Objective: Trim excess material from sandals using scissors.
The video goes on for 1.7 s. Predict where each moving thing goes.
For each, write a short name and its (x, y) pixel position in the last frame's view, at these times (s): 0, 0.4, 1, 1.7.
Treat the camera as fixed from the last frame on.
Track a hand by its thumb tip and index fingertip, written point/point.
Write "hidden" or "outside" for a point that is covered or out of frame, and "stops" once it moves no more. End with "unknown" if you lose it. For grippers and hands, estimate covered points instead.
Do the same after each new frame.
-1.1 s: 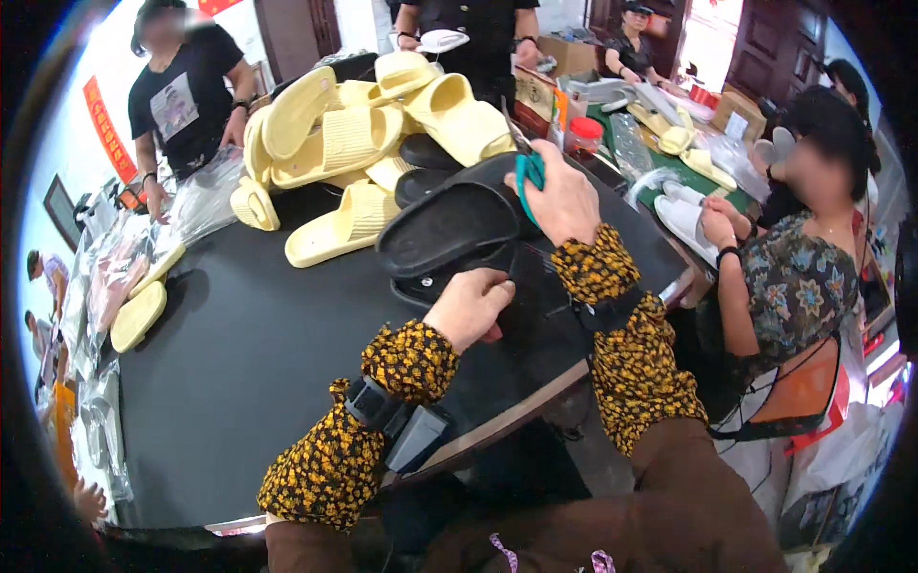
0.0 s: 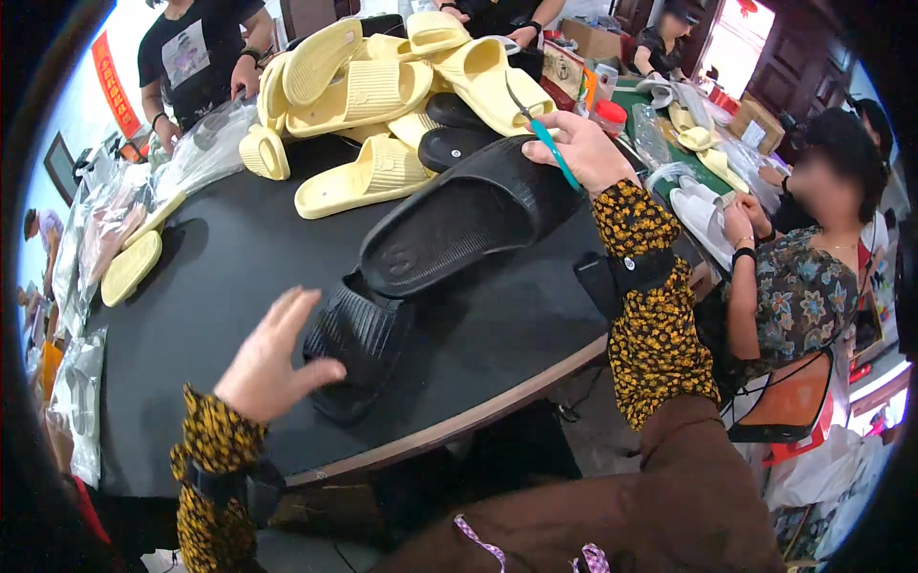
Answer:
teal-handled scissors: (542, 133) (472, 157) (444, 158) (595, 102)
black slide sandal: (470, 215) (418, 249) (420, 254) (558, 200)
black slide sandal: (359, 341) (345, 367) (345, 374) (469, 288)
left hand: (337, 372)/(316, 298) (305, 395)/(309, 319) (289, 389)/(294, 356) (406, 283)/(419, 253)
right hand: (522, 147)/(525, 129) (455, 172)/(459, 156) (435, 180)/(439, 156) (590, 106)/(599, 85)

